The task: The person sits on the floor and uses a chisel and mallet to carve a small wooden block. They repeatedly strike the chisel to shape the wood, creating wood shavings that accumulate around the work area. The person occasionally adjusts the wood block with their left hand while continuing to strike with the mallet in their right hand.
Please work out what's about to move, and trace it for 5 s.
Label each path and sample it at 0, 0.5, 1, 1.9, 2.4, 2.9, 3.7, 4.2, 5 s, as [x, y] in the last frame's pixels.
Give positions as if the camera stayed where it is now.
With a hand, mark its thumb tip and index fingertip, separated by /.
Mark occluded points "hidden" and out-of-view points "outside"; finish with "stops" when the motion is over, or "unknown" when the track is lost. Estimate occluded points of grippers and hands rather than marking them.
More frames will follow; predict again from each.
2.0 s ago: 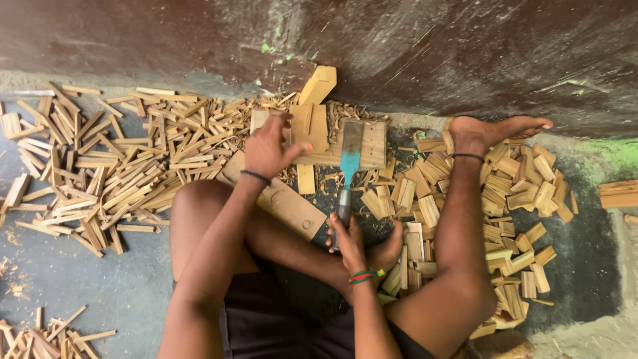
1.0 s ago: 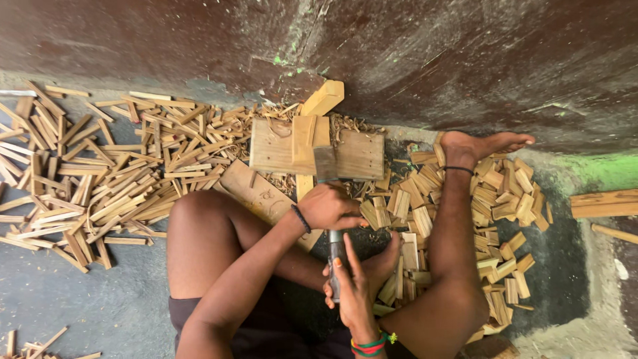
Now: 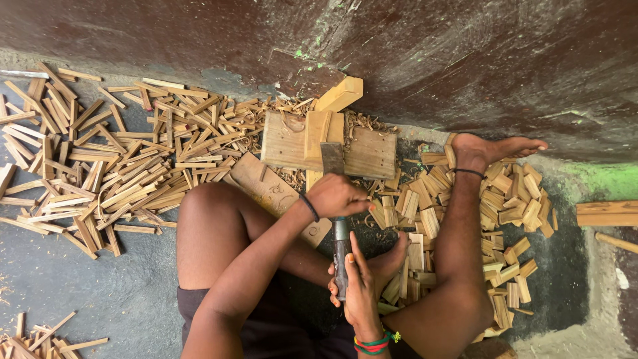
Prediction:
wide chisel with teal blade and dark handle: [340, 217] [338, 201] [345, 213] [339, 215] [346, 182] [415, 198] [383, 209] [361, 216] [351, 214]
left hand: [374, 208]/[354, 206] [374, 191]/[353, 189] [376, 202]/[361, 199] [370, 205]/[354, 201] [380, 171]/[372, 163] [336, 181]/[331, 169] [335, 149]/[316, 115] [389, 217]/[384, 198] [387, 207]/[369, 201]
right hand: [350, 254]/[353, 232] [342, 239]/[350, 218] [357, 250]/[359, 228] [340, 256]/[350, 233] [348, 212]/[356, 191] [413, 233]/[416, 215] [387, 248]/[395, 227] [368, 256]/[373, 234] [360, 256]/[365, 232]

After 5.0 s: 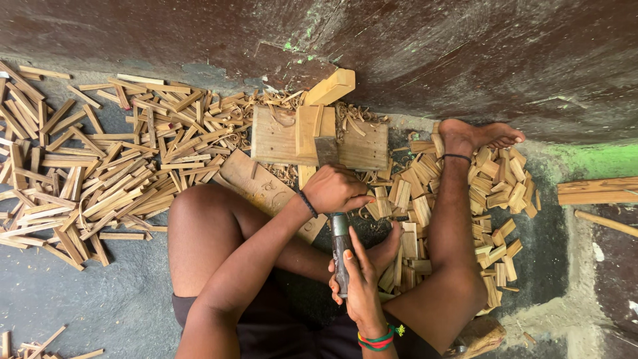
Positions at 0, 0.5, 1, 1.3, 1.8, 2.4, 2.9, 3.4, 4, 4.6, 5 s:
wide chisel with teal blade and dark handle: [337, 210] [339, 210] [336, 210] [327, 211] [325, 211] [325, 181] [341, 182] [365, 197] [361, 203] [362, 208] [348, 201]
left hand: [372, 202]/[354, 196] [373, 201]/[356, 196] [366, 198]/[355, 195] [361, 198]/[339, 195] [357, 199]/[337, 195] [350, 174]/[344, 174] [351, 163]/[344, 156] [333, 166]/[324, 130] [326, 152]/[310, 113] [324, 143]/[313, 106] [373, 199]/[362, 180]
right hand: [347, 252]/[351, 227] [351, 252]/[353, 228] [344, 254]/[349, 229] [328, 257]/[339, 231] [322, 258]/[337, 229] [319, 220]/[333, 199] [348, 209]/[350, 191] [367, 229]/[372, 211] [363, 236]/[370, 219] [365, 244]/[372, 224] [355, 242]/[360, 218]

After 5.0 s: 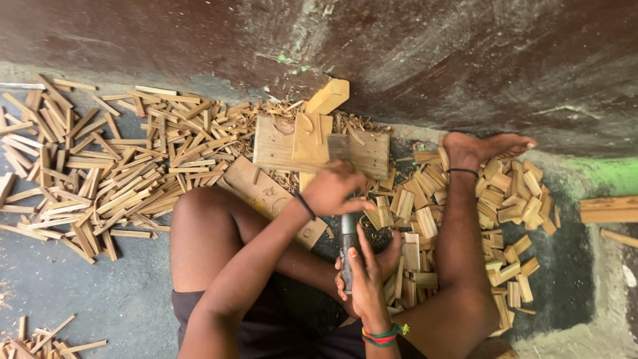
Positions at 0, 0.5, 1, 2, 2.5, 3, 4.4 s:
wide chisel with teal blade and dark handle: [346, 209] [336, 206] [327, 189] [335, 205] [334, 201] [332, 180] [359, 216]
left hand: [369, 207]/[360, 189] [363, 190]/[353, 184] [355, 179]/[341, 174] [363, 194]/[346, 190] [361, 189]/[343, 184] [355, 163]/[349, 155] [321, 145]/[312, 125]
right hand: [351, 251]/[359, 227] [340, 246]/[350, 220] [329, 226]/[339, 202] [338, 245]/[349, 218] [334, 239]/[345, 215] [340, 212]/[344, 191] [340, 254]/[365, 234]

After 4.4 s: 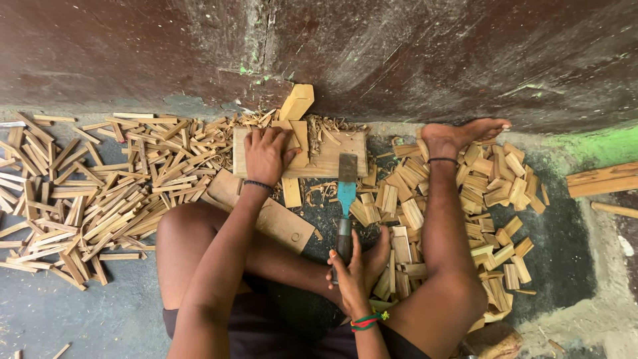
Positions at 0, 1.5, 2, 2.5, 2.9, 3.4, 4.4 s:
wide chisel with teal blade and dark handle: [346, 215] [315, 222] [317, 219] [316, 218] [309, 222] [306, 222] [328, 197]
left hand: [299, 150]/[288, 132] [343, 215]/[330, 210] [344, 208]/[326, 205] [342, 204]/[328, 201] [337, 211]/[315, 205] [335, 213]/[316, 205] [364, 183]/[354, 176]
right hand: [331, 255]/[354, 233] [326, 268]/[332, 239] [331, 261]/[336, 235] [322, 262]/[333, 232] [307, 268]/[322, 237] [300, 264]/[317, 235] [332, 231]/[339, 207]

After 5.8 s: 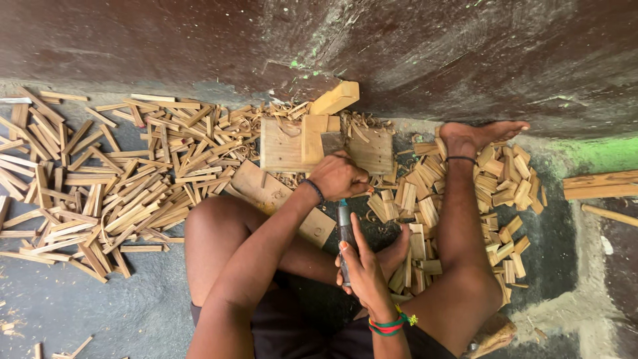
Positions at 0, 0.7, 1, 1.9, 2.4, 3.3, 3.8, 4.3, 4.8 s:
wide chisel with teal blade and dark handle: [342, 202] [336, 190] [340, 180] [340, 198] [338, 184] [351, 197] [347, 200] stops
small thin wooden stick: [327, 124] [327, 124] [327, 124] [327, 124] [327, 124] [327, 124] [322, 126] [321, 128] [314, 128]
left hand: [368, 189]/[353, 185] [362, 177]/[350, 173] [368, 164]/[362, 160] [369, 182]/[351, 180] [368, 165]/[360, 164] [324, 149]/[303, 119] [322, 162]/[316, 130] [330, 153]/[322, 127] [320, 146]/[308, 126]
right hand: [341, 246]/[354, 214] [330, 229]/[346, 203] [341, 220]/[351, 192] [341, 240]/[352, 208] [333, 217]/[351, 189] [339, 234]/[359, 210] [334, 231]/[337, 228] stops

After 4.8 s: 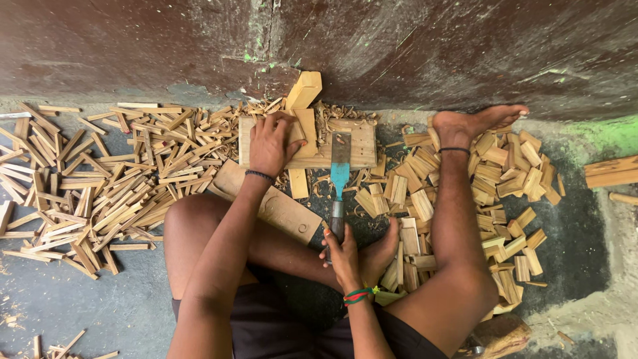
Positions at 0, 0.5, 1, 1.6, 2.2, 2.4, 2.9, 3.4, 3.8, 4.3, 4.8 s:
wide chisel with teal blade and dark handle: [339, 197] [338, 198] [338, 198] [338, 199] [344, 200] [353, 205] [326, 213] [325, 210] [325, 209] [321, 205] [314, 178]
left hand: [304, 142]/[291, 123] [300, 140]/[300, 123] [293, 144]/[297, 129] [299, 141]/[299, 123] [298, 144]/[291, 110] [302, 152]/[287, 112] [355, 204]/[341, 198] [351, 199]/[337, 195] [352, 193]/[337, 192] [348, 191]/[329, 187] [345, 162]/[331, 158]
right hand: [325, 231]/[330, 229] [325, 233]/[331, 229] [324, 233]/[329, 231] [325, 233]/[329, 229] [334, 240]/[353, 219] [350, 246]/[365, 223] [340, 257]/[343, 234] [342, 253]/[342, 231] [337, 253]/[341, 228] [326, 250]/[334, 223] [313, 212]/[323, 189]

